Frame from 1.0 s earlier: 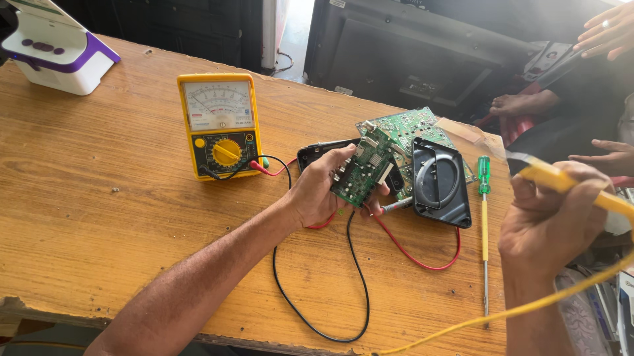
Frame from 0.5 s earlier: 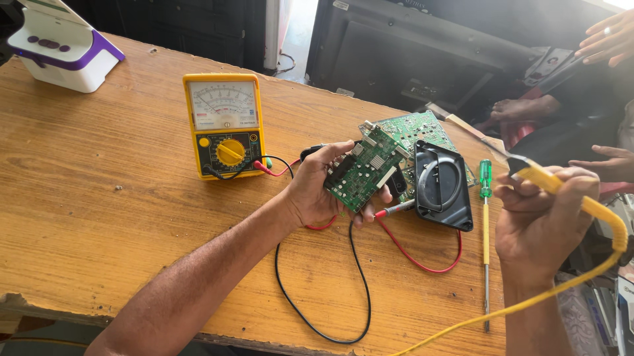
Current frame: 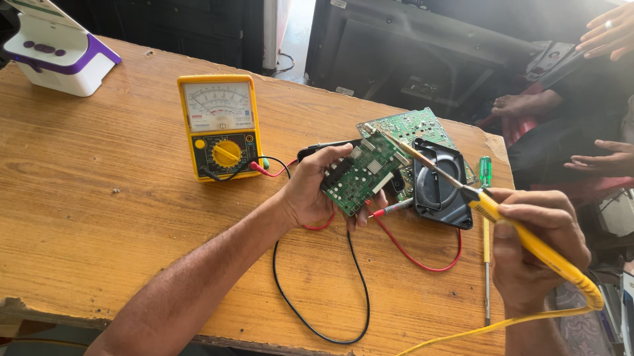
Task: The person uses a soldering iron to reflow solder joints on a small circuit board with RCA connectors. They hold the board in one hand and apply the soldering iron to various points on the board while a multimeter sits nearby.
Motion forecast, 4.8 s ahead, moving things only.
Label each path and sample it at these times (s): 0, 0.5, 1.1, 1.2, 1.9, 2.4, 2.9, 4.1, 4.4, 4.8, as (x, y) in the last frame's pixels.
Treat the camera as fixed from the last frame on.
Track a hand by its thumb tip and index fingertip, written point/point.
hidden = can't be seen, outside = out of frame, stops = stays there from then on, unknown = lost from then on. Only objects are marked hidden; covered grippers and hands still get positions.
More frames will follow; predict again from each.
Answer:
yellow soldering iron: (484, 205) (479, 209) (472, 210) (471, 210) (478, 210) (478, 208) (478, 209) (477, 214) (494, 221) (507, 217)
left hand: (345, 143)/(382, 173) (349, 145)/(383, 180) (351, 148)/(384, 180) (349, 147)/(384, 181) (353, 151)/(383, 180) (354, 151)/(381, 181) (352, 150)/(384, 180) (351, 149)/(387, 182) (347, 152)/(384, 180) (350, 155)/(385, 187)
right hand: (499, 211)/(507, 213) (486, 213)/(497, 217) (480, 215)/(490, 218) (480, 215)/(491, 220) (491, 213)/(499, 218) (491, 210)/(498, 216) (490, 214)/(498, 216) (490, 223)/(499, 220) (526, 248)/(525, 223) (561, 243)/(537, 230)

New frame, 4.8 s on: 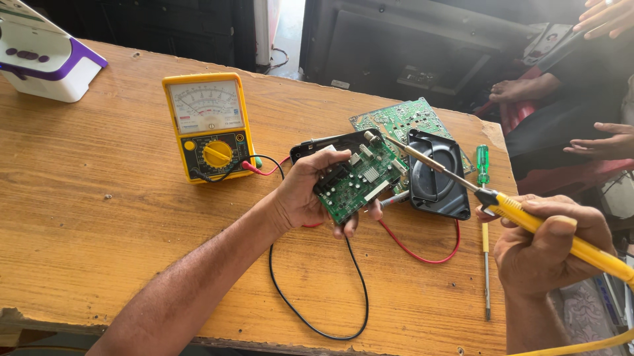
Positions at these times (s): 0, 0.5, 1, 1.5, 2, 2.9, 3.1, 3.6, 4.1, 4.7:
small green circuit board with RCA connectors: (361, 181) (370, 176) (371, 177) (370, 179) (370, 176) (368, 165) (368, 164) (354, 151) stops
yellow soldering iron: (505, 206) (501, 204) (485, 205) (481, 206) (479, 207) (504, 195) (499, 194) (466, 190) (458, 193) (456, 193)
left hand: (344, 150)/(381, 180) (352, 153)/(388, 159) (353, 156)/(388, 162) (353, 157)/(389, 162) (352, 157)/(388, 161) (359, 160)/(369, 134) (363, 162)/(364, 131) (353, 144)/(347, 124) (357, 148)/(350, 128) (357, 149)/(350, 130)
right hand: (561, 230)/(536, 218) (561, 220)/(533, 218) (541, 230)/(519, 214) (534, 232)/(516, 212) (534, 232)/(513, 213) (570, 203)/(530, 209) (558, 210)/(529, 203) (471, 198)/(484, 191) (462, 200)/(472, 196) (460, 201)/(473, 191)

